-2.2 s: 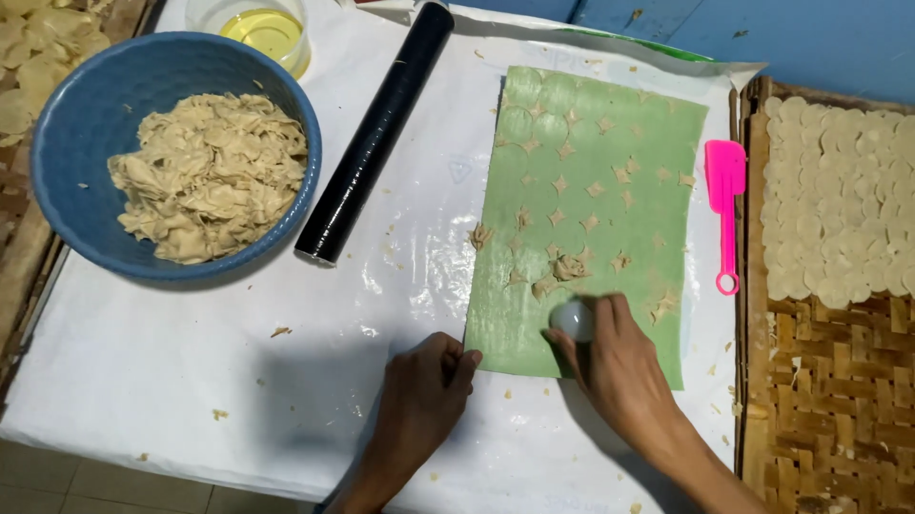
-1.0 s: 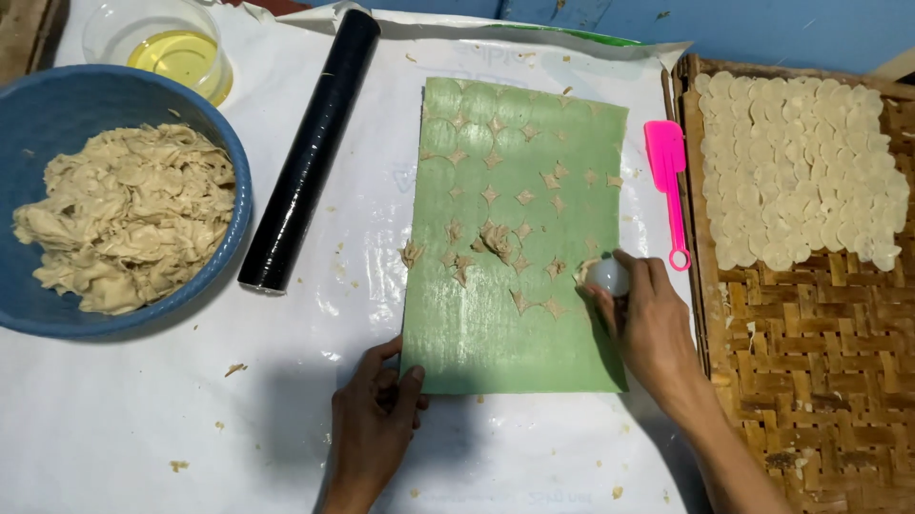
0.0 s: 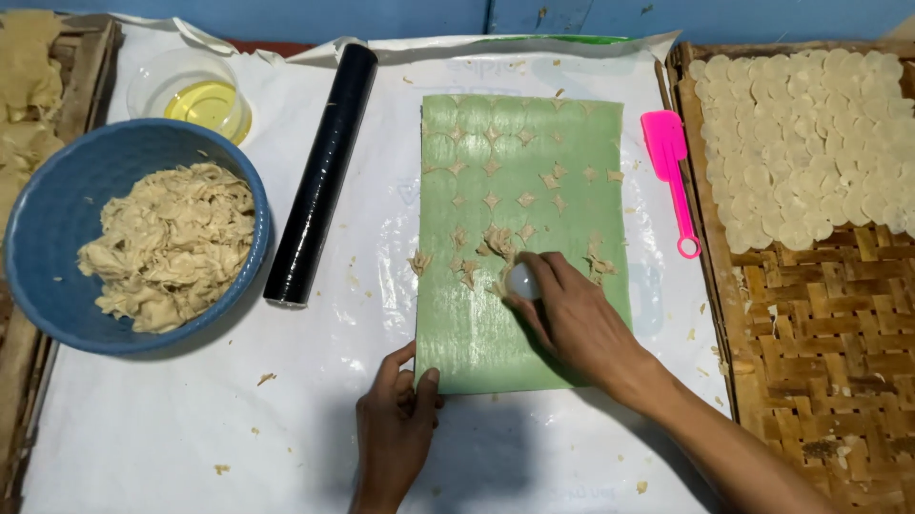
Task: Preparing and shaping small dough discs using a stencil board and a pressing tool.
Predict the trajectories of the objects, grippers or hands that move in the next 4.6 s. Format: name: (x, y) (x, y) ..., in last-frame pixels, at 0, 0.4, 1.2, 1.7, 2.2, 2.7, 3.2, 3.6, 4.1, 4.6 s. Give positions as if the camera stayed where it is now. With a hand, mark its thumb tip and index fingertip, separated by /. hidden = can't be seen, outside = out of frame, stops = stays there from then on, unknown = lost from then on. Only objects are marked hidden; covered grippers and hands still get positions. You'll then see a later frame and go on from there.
small translucent round cutter: (522, 281) (609, 272) (613, 230) (607, 195) (545, 214) (560, 204) (493, 184) (627, 182) (592, 179) (467, 143)
green plastic sheet: (522, 246) (518, 246) (518, 289) (511, 290) (517, 299) stops
left hand: (433, 378)/(423, 350) (431, 380)/(419, 352) (431, 403)/(404, 349) (422, 407)/(399, 350) (424, 414)/(409, 359) stops
right hand: (510, 296)/(522, 258) (595, 282)/(620, 247) (598, 233)/(627, 205) (597, 207)/(616, 170) (534, 233)/(541, 186) (554, 218)/(564, 178) (479, 200)/(482, 158) (615, 190)/(643, 154) (583, 192)/(604, 151) (458, 155)/(468, 115)

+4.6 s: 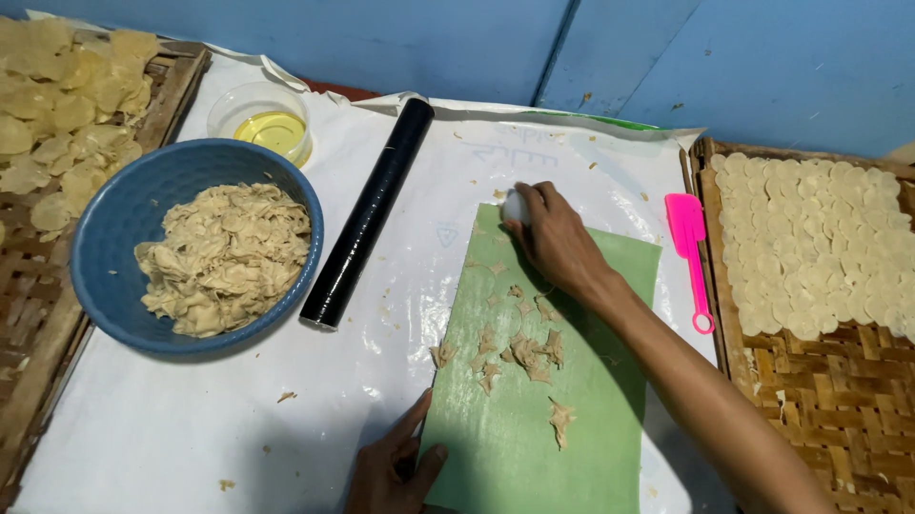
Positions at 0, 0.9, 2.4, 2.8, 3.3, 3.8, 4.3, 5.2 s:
small translucent round cutter: (515, 208) (499, 235) (611, 350) (620, 375) (625, 292) (621, 301) (535, 321) (448, 348)
right hand: (506, 218)/(518, 185) (498, 253)/(494, 212) (610, 374)/(603, 328) (613, 400)/(609, 354) (619, 307)/(629, 265) (619, 317)/(632, 277) (543, 340)/(528, 294) (465, 369)/(442, 332)

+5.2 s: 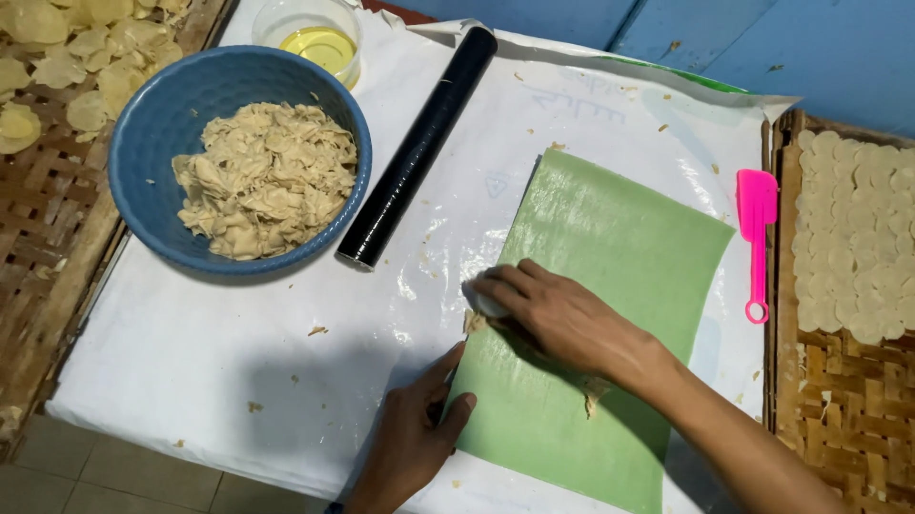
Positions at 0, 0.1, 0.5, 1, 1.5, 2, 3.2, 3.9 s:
small translucent round cutter: (490, 301) (507, 320) (809, 283) (839, 265) stops
clump of dough scraps: (566, 323) (566, 323) (564, 325) (564, 325) (562, 323) (546, 320) (569, 263) (562, 262)
left hand: (464, 406)/(463, 352) (464, 405)/(463, 353) (465, 390)/(453, 354) (473, 381)/(465, 349) (546, 336)/(544, 333) (518, 329)/(521, 306) (490, 383)/(487, 378) (486, 385)/(484, 373)
right hand: (498, 324)/(478, 282) (514, 344)/(497, 305) (782, 293)/(828, 264) (648, 343)/(667, 302) (588, 323)/(597, 316) (531, 354)/(573, 298) (559, 312)/(556, 290) (589, 260)/(589, 248)

